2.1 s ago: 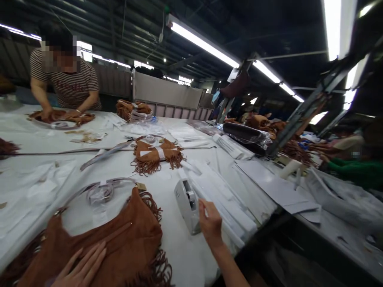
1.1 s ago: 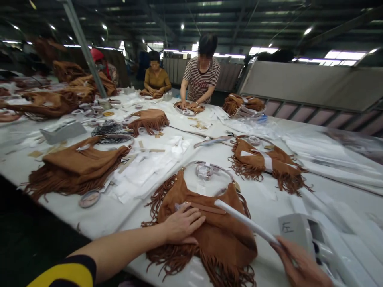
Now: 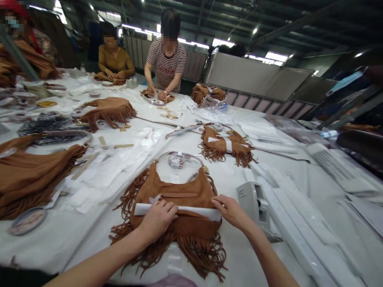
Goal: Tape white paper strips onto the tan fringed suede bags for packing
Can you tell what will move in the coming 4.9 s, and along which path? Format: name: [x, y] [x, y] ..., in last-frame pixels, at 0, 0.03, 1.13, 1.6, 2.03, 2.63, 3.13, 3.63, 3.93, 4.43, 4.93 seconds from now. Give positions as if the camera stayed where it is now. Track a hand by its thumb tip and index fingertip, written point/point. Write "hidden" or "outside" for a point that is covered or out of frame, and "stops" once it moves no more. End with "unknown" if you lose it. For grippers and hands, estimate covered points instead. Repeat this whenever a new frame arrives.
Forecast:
folded white paper strip: [178, 211] [178, 211] hidden hidden hidden hidden hidden [177, 211] [179, 209] [177, 204] [171, 200]
translucent tissue paper band: [175, 175] [175, 175] [175, 175] [175, 175] [175, 175] [175, 175] [175, 175] [175, 175] [175, 175] [175, 175] [177, 162]

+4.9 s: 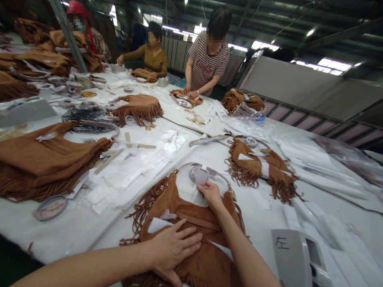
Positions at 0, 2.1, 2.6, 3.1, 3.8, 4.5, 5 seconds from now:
folded white paper strip: [193, 238] hidden hidden [194, 260] stops
translucent tissue paper band: [201, 179] hidden hidden [191, 237] [190, 256] [190, 253] [190, 253]

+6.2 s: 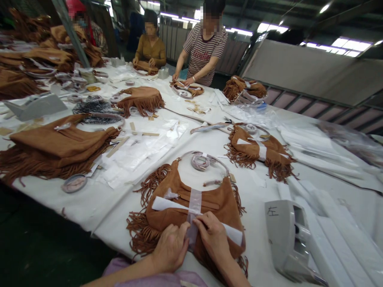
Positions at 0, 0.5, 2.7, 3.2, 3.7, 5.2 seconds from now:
left hand: [184, 240]/[189, 226] [189, 238]/[195, 233] unknown
right hand: [197, 218]/[196, 222] [197, 215]/[198, 221] [331, 274]/[314, 276] outside outside [191, 211]/[191, 210]

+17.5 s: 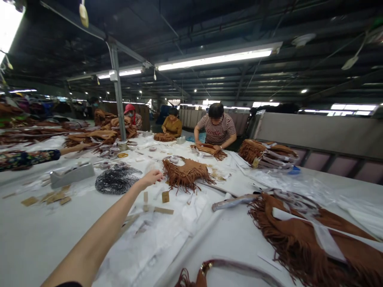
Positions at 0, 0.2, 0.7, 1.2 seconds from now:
tan fringed suede bag: [197, 279] [197, 279] outside outside
left hand: [165, 175]/[163, 178] [171, 173]/[168, 177] outside outside

